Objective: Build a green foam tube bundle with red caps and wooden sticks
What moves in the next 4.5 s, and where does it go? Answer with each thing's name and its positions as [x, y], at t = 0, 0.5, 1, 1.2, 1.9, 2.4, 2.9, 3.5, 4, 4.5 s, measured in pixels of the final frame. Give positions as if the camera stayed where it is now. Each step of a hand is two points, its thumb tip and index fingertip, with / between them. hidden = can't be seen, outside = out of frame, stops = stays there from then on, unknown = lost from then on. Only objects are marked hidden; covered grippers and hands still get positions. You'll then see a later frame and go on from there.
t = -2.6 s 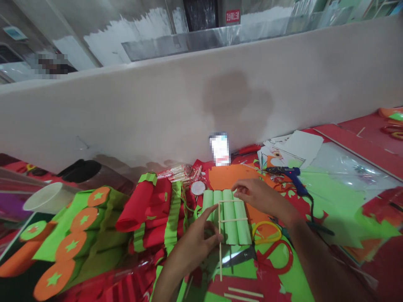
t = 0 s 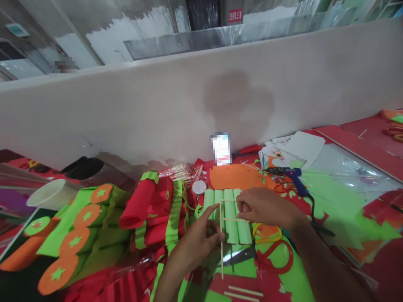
long wooden stick: [222, 240] [222, 240] [221, 244] [220, 246] [197, 271] [199, 278] [198, 291] [192, 298] [189, 275] [185, 280]
teal-handled cutting pliers: [313, 226] [313, 226] [313, 226] [313, 226] [313, 226] [313, 226] [313, 226] [307, 242] [317, 252] [292, 247]
left hand: [224, 236]/[220, 207] [224, 235]/[220, 207] [224, 237]/[220, 207] [223, 237]/[219, 209] [214, 237]/[218, 236] [220, 244]/[219, 241] [219, 266]/[218, 264] [213, 262]/[214, 260] [211, 251]/[211, 249] [209, 246]/[207, 248]
right hand: [242, 216]/[247, 215] [231, 212]/[232, 213] [223, 218]/[222, 218] [224, 219]/[221, 219] [221, 231]/[223, 227] [227, 239]/[229, 236] [291, 258]/[288, 238] [315, 255]/[304, 226] [326, 250]/[319, 239] unknown

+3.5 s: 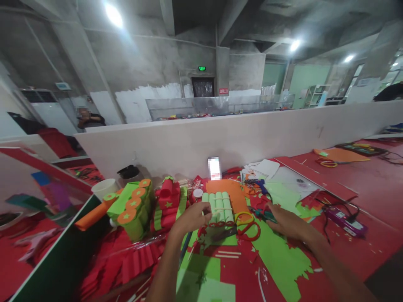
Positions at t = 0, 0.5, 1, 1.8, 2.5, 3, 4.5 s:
long wooden stick: [196, 237] [194, 227] [192, 227] [200, 197] [197, 195] [198, 195] [194, 194]
teal-handled cutting pliers: [265, 216] [266, 213] [251, 208] [225, 199] [212, 199] [212, 200] [207, 201]
left hand: [208, 215]/[209, 218] [207, 212]/[207, 214] [207, 207]/[205, 211] [205, 194]/[205, 200] [200, 192]/[198, 200] [201, 194]/[200, 199] [197, 194]/[196, 199]
right hand: [269, 221]/[265, 208] [266, 207]/[269, 210] unknown

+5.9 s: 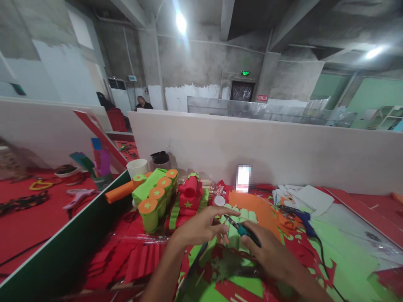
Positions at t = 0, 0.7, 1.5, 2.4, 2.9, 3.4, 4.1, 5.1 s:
long wooden stick: [220, 225] [220, 230] [221, 244] [233, 203] [235, 203] [235, 206] [237, 209] [237, 211]
teal-handled cutting pliers: [242, 230] [254, 227] [295, 260] [258, 228] [260, 227] [259, 229] [256, 225] [258, 221]
short cut wooden stick piece: hidden hidden [232, 217] [240, 208] [244, 204] [241, 207] [241, 209] [240, 213]
left hand: [233, 229]/[241, 213] [229, 224]/[239, 208] [240, 222]/[244, 221] [231, 197]/[234, 194] [238, 204]/[239, 204] [242, 210]/[238, 200] [239, 208]/[238, 203] [239, 213]/[239, 216]
right hand: [240, 237]/[238, 227] [254, 236]/[253, 233] [284, 244]/[283, 242] [243, 213]/[248, 216] [246, 209]/[252, 214] [245, 207]/[249, 217] [243, 211]/[243, 216] [246, 210]/[245, 206]

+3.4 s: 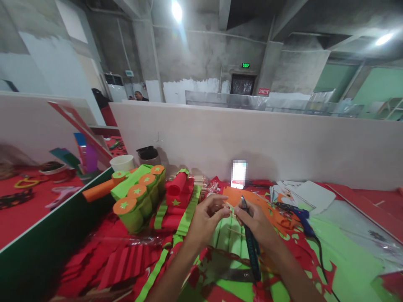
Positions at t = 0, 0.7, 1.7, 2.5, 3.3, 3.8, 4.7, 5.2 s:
long wooden stick: [224, 206] [226, 209] [226, 212] [241, 201] [242, 202] [239, 206] [240, 211] [239, 213]
teal-handled cutting pliers: [249, 232] [246, 228] [249, 223] [246, 223] [249, 225] [250, 220] [252, 221] [262, 225]
short cut wooden stick piece: [230, 207] [231, 210] [230, 213] [233, 210] [237, 214] [227, 209] [237, 215] [236, 219]
left hand: [230, 211]/[228, 199] [228, 208]/[228, 202] [228, 213]/[229, 217] [236, 211]/[238, 211] [232, 222]/[242, 215] [239, 218]/[234, 210] [243, 222]/[241, 220] [248, 227]/[242, 222]
right hand: [235, 207]/[239, 218] [232, 212]/[233, 216] [236, 210]/[237, 205] [237, 203]/[240, 208] [240, 207]/[241, 212] [236, 212]/[240, 217] [239, 217]/[241, 219] [249, 214]/[247, 214]

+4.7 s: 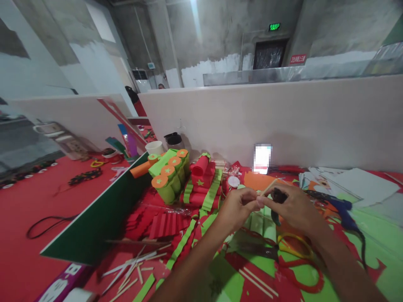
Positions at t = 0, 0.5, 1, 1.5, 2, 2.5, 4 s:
long wooden stick: [263, 194] [262, 196] [256, 191] [254, 189] [257, 190] [255, 187] [259, 199]
teal-handled cutting pliers: [276, 205] [288, 209] [325, 189] [303, 180] [295, 195] [302, 184] [285, 219]
short cut wooden stick piece: [259, 197] [264, 206] [260, 200] [260, 196] [263, 200] [260, 197] [245, 204]
left hand: [266, 204]/[263, 202] [271, 209]/[264, 204] [265, 205]/[256, 203] [263, 201]/[255, 202] [265, 206]/[258, 205] [264, 204]/[255, 201] [262, 217]/[260, 220]
right hand: [261, 199]/[264, 202] [273, 197]/[271, 197] [336, 174]/[322, 173] [329, 166]/[313, 168] [297, 174]/[281, 167] [309, 170]/[292, 161] [275, 215]/[269, 214]

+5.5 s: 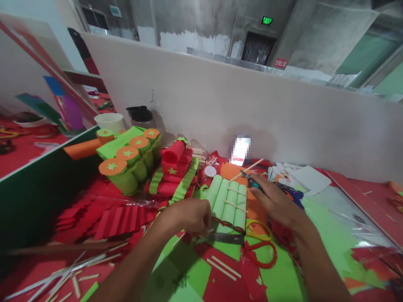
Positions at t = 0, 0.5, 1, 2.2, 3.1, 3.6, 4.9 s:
long wooden stick: [246, 170] [227, 180] [221, 181] [231, 182] [227, 179] [230, 182] [225, 177]
teal-handled cutting pliers: [254, 184] [238, 195] [230, 195] [236, 195] stops
left hand: [203, 236]/[204, 241] [221, 195]/[235, 180] [217, 197]/[232, 181] [219, 198]/[245, 185] [216, 197]/[240, 182] [218, 199]/[243, 183] [218, 196]/[239, 178]
right hand: [250, 189]/[244, 176] [233, 201]/[229, 192] [226, 199]/[229, 197] [233, 196]/[232, 190] [229, 199]/[229, 186] stops

